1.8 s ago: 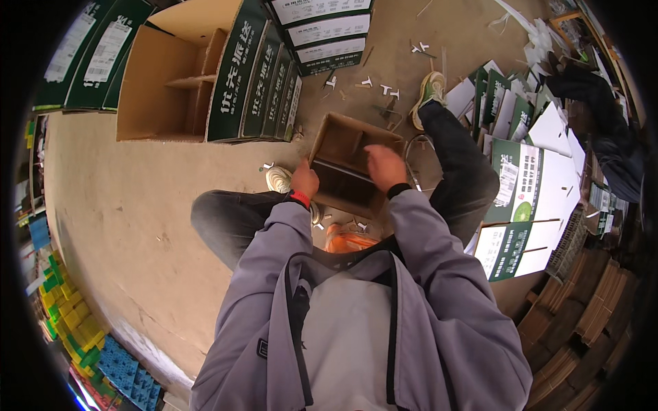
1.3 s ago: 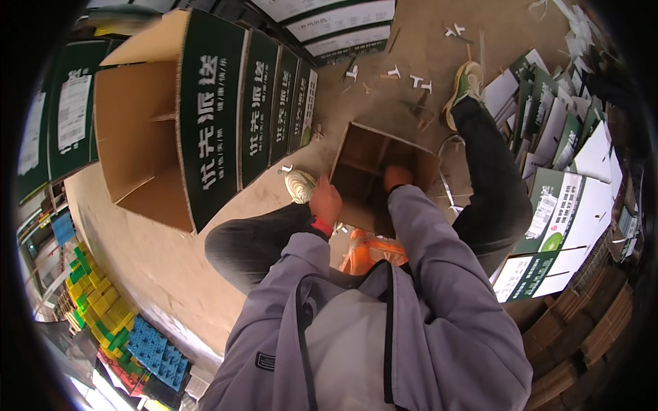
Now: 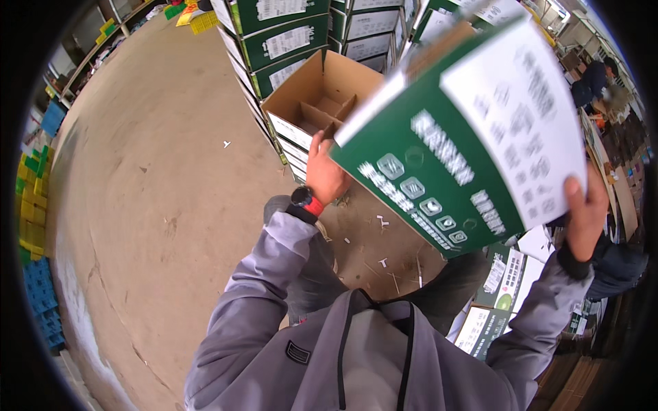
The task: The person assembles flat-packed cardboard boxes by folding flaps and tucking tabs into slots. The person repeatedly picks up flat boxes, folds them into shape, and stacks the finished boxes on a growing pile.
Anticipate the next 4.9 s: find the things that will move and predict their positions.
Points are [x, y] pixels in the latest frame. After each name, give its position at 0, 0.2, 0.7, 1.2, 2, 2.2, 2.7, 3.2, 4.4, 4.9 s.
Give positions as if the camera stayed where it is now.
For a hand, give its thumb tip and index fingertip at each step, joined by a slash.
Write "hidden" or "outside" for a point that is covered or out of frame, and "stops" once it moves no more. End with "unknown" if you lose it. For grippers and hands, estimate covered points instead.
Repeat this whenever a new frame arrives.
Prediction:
green and white cardboard box: [463, 139] [388, 76] [341, 70] [317, 71] stops
green and white cardboard box: [499, 298] [499, 298] [499, 298] [499, 298] [498, 298] [503, 299] [547, 280] [502, 268] [419, 200] [404, 213]
left hand: [351, 163]/[353, 147] [346, 164]/[349, 149] [351, 164]/[354, 154] [331, 168]/[330, 149] [349, 214]/[353, 213] [354, 218]/[357, 216] [376, 207]/[380, 201] [363, 218]/[366, 220] [330, 190]/[325, 176] [308, 185]/[317, 180]
right hand: [568, 177]/[564, 166] [524, 38]/[504, 27] [386, 22]/[394, 19] [333, 135]/[341, 96] [475, 273]/[491, 266] [478, 281]/[489, 273] [588, 304]/[597, 292] [442, 270]/[448, 256] [501, 188]/[492, 179] [470, 206]/[482, 199]

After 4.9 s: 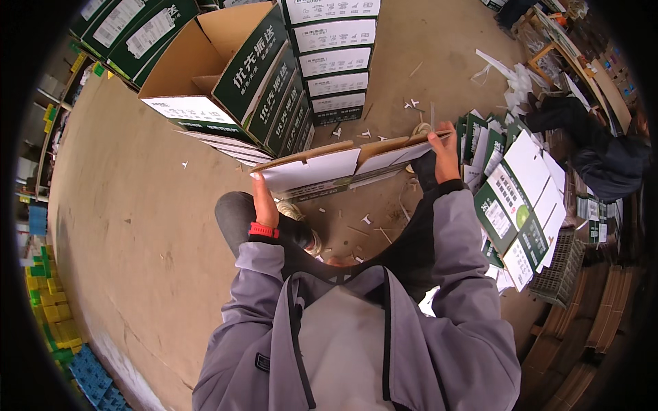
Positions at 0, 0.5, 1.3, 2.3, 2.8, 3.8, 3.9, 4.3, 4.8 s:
green and white cardboard box: [352, 166] [362, 167] [364, 175] [352, 164] [348, 165] [360, 170] [357, 170] [350, 170] [342, 180]
left hand: [251, 174]/[263, 163] [258, 172]/[271, 162] [282, 183]/[287, 187] [296, 160]/[298, 170] [300, 159]/[301, 169] [333, 171]/[328, 173] [345, 174]/[344, 172] [326, 183]/[336, 160] [350, 199]/[361, 177]
right hand: [431, 134]/[447, 122] [440, 141]/[454, 124] [431, 142]/[446, 126] [351, 223]/[344, 204] [356, 217]/[349, 207] [382, 197]/[384, 197] [364, 193]/[366, 193] [368, 191]/[400, 174] [351, 211]/[360, 188]

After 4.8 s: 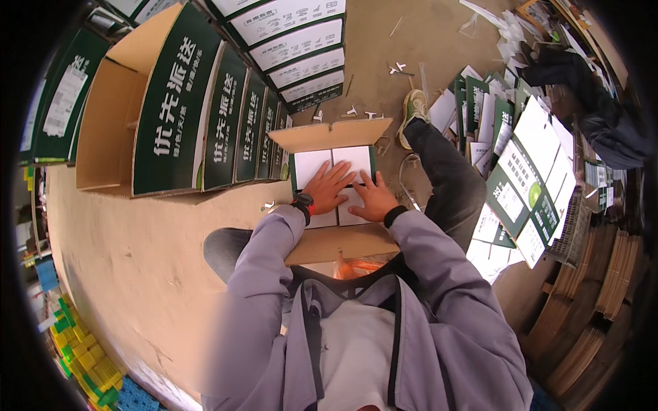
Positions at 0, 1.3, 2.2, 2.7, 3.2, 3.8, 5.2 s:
green and white cardboard box: [334, 188] [345, 153] [334, 152] [341, 156] [344, 144] [350, 184] [356, 191]
left hand: [347, 197]/[354, 172] [312, 192]/[311, 162] [324, 172]/[299, 146] [348, 165]/[331, 144] [280, 167]/[298, 158] [314, 185]/[306, 171] [317, 204]/[314, 207]
right hand: [349, 211]/[355, 182] [394, 181]/[379, 157] [354, 157]/[366, 126] [346, 157]/[346, 145] [407, 140]/[391, 137] [396, 174]/[397, 183] [361, 198]/[362, 191]

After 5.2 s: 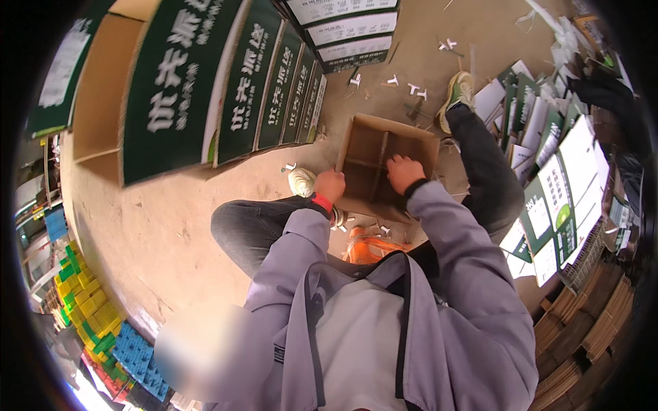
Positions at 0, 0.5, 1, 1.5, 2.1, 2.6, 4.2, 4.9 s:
green and white cardboard box: [386, 167] [419, 161] hidden [90, 29] [70, 68] [76, 75] stops
green and white cardboard box: [563, 200] [563, 200] [563, 200] [563, 200] [563, 200] [564, 203] [370, 175] [386, 172]
left hand: [340, 174]/[336, 176] [299, 201]/[287, 163] [201, 150]/[173, 136] [205, 196]/[185, 197] [181, 175]/[177, 162] [316, 182]/[319, 172] [224, 218]/[213, 170] [309, 177]/[308, 149]
right hand: [389, 175]/[391, 167] [475, 226]/[488, 221] unknown

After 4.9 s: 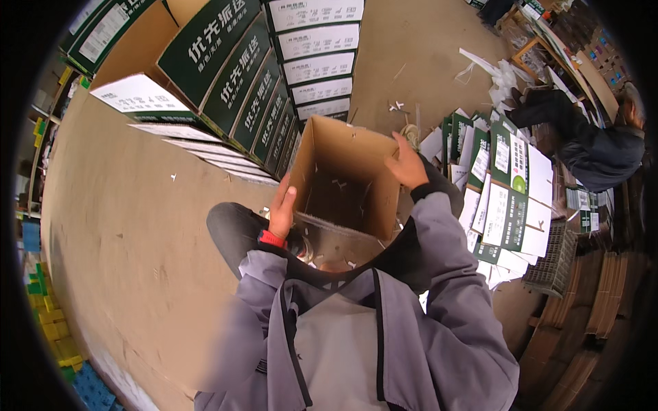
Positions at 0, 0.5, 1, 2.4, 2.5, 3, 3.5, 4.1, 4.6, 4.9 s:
green and white cardboard box: [347, 180] [345, 182] [348, 181] [346, 188] [345, 188] [341, 193] [337, 195] [339, 172] [342, 166] [343, 160]
left hand: [289, 188]/[290, 173] [295, 191]/[292, 172] [297, 189]/[294, 171] [311, 209]/[312, 205] [311, 208]/[312, 204] [325, 211]/[335, 187] [343, 215]/[355, 194] [286, 156]/[282, 155] [311, 188]/[294, 161] [313, 194]/[320, 167]
right hand: [388, 156]/[393, 135] [365, 147]/[353, 132] [365, 138]/[356, 124] [379, 208]/[383, 208] [368, 207]/[373, 208] [363, 200]/[387, 180] [369, 211]/[370, 201] [387, 189]/[383, 181] [384, 189]/[391, 162] [383, 189]/[366, 168]

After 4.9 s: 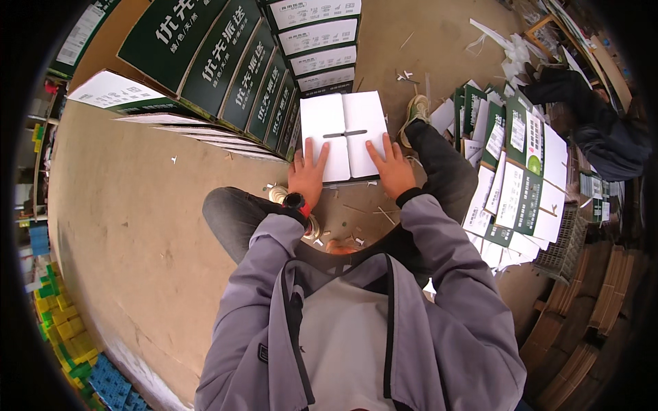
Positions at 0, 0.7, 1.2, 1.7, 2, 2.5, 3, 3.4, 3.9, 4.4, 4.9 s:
green and white cardboard box: [344, 137] [335, 141] [338, 141] [337, 140] [340, 146] [355, 143] [339, 162] [346, 173] [343, 172] [359, 128] hidden
left hand: [315, 173]/[321, 144] [329, 159]/[310, 129] [338, 147]/[318, 131] [342, 148]/[332, 136] [312, 138]/[296, 133] [292, 154]/[306, 162] [303, 180]/[296, 176] [304, 184]/[300, 178] [302, 183]/[297, 181] [308, 144]/[303, 139] [172, 46]/[159, 36]
right hand: [388, 165]/[369, 143] [350, 145]/[367, 117] [341, 138]/[359, 122] [337, 148]/[346, 128] [361, 131]/[373, 127] [400, 163]/[387, 165] [346, 164]/[345, 156] [350, 175]/[350, 179] [346, 177]/[349, 171] [390, 172]/[399, 166] unknown

